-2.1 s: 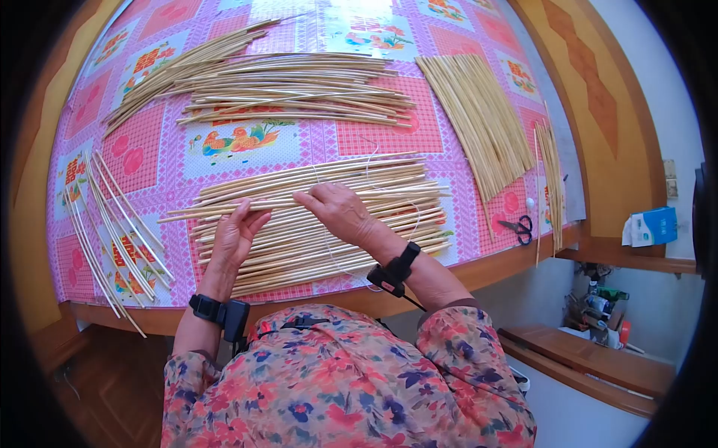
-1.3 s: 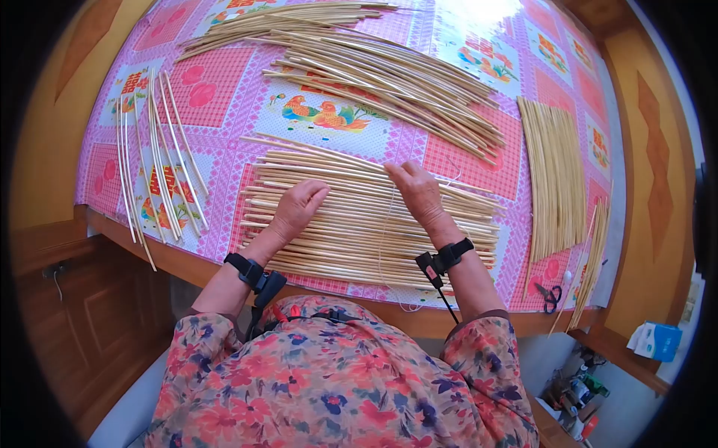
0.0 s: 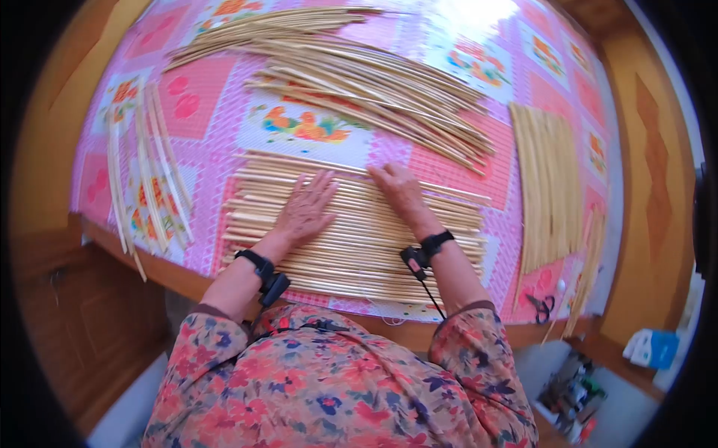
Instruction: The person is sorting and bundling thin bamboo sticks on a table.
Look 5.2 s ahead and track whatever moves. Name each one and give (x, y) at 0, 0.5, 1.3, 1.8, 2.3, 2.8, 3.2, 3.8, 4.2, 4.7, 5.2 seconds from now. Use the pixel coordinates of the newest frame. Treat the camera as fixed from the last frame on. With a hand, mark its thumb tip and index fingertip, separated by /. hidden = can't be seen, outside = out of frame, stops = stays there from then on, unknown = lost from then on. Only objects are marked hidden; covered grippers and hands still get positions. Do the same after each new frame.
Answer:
pair of thin bamboo sticks: (366, 171) (372, 175) (359, 171) (360, 170) (362, 171) (367, 172) (369, 196) (371, 202) (349, 185) (346, 185) (355, 211)
white thread: (372, 241) (372, 241) (372, 241) (372, 241) (372, 241) (372, 241) (372, 241) (369, 249) (406, 212) (387, 216) (365, 263)
left hand: (332, 212)/(334, 180) (335, 212)/(337, 179) (335, 211)/(334, 179) (334, 213)/(335, 180) (335, 207)/(336, 178) (369, 169)/(359, 172) (371, 193)/(366, 207) (360, 201)/(352, 215) (344, 187)/(340, 201) (345, 182)/(343, 200) (348, 212)/(354, 230)
right hand: (380, 177)/(373, 168) (383, 178)/(376, 168) (375, 178)/(369, 168) (374, 176)/(369, 167) (377, 176)/(371, 167) (387, 177)/(375, 166) (383, 200)/(378, 186) (409, 205)/(408, 190) (441, 172)/(446, 169) (434, 177)/(436, 181) (367, 235)/(372, 234)

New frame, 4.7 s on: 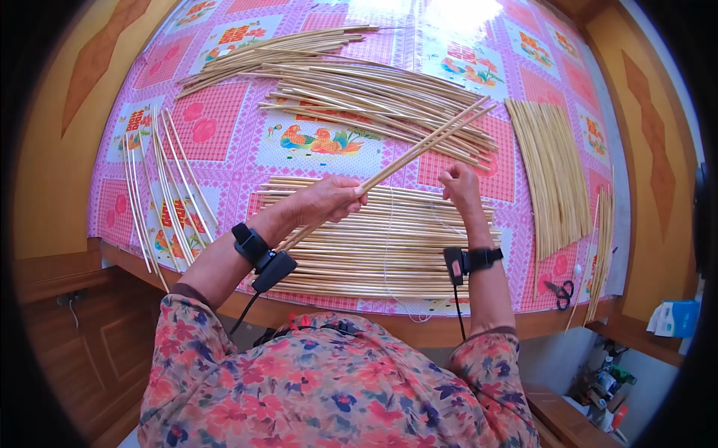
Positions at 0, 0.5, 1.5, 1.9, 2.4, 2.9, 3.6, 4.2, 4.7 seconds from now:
pair of thin bamboo sticks: (365, 188) (377, 206) (367, 231) (370, 237) (371, 253) (371, 261) (385, 266) (379, 236) (381, 236)
white thread: (404, 218) (390, 262) (389, 286) (391, 283) (386, 292) (382, 292) (390, 300) (383, 276) (382, 281)
left hand: (364, 186)/(364, 202) (371, 207)/(377, 224) (360, 230)/(367, 249) (362, 238)/(367, 255) (365, 255)/(367, 271) (367, 264)/(365, 279) (375, 281)/(372, 271) (374, 243)/(364, 242) (377, 246)/(369, 245)
right hand: (443, 176)/(445, 179) (389, 227)/(394, 227) (388, 264)/(377, 242) (389, 268)/(376, 246) (386, 276)/(375, 262) (385, 274)/(378, 264) (400, 263)/(396, 256) (387, 242)/(382, 242) (381, 236)/(375, 235)

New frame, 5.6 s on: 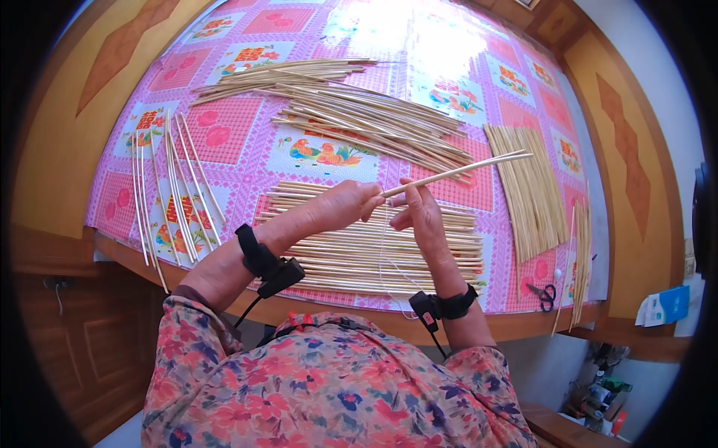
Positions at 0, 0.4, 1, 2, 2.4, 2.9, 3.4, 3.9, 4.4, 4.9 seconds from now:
pair of thin bamboo sticks: (384, 195) (386, 193) (396, 181) (353, 193) (362, 183) (366, 182) (368, 178) (374, 177) (374, 177) (372, 183)
white thread: (381, 252) (381, 257) (376, 253) (439, 166) (381, 208) (379, 211) (413, 157) (422, 148) (415, 147) (410, 150)
left hand: (383, 198)/(375, 201) (388, 196)/(372, 193) (400, 184)/(388, 178) (361, 195)/(352, 193) (368, 185)/(363, 185) (375, 185)/(366, 183) (375, 179)/(369, 178) (379, 180)/(373, 179) (383, 178)/(376, 177) (379, 182)/(373, 182)
right hand: (406, 188)/(399, 187) (393, 186)/(400, 185) (401, 166)/(407, 171) (539, 78)/(536, 79) (392, 167)/(385, 163) (394, 167)/(397, 167) (452, 117)/(451, 117) (389, 175)/(391, 177) (429, 120)/(428, 123) (422, 119)/(419, 121)

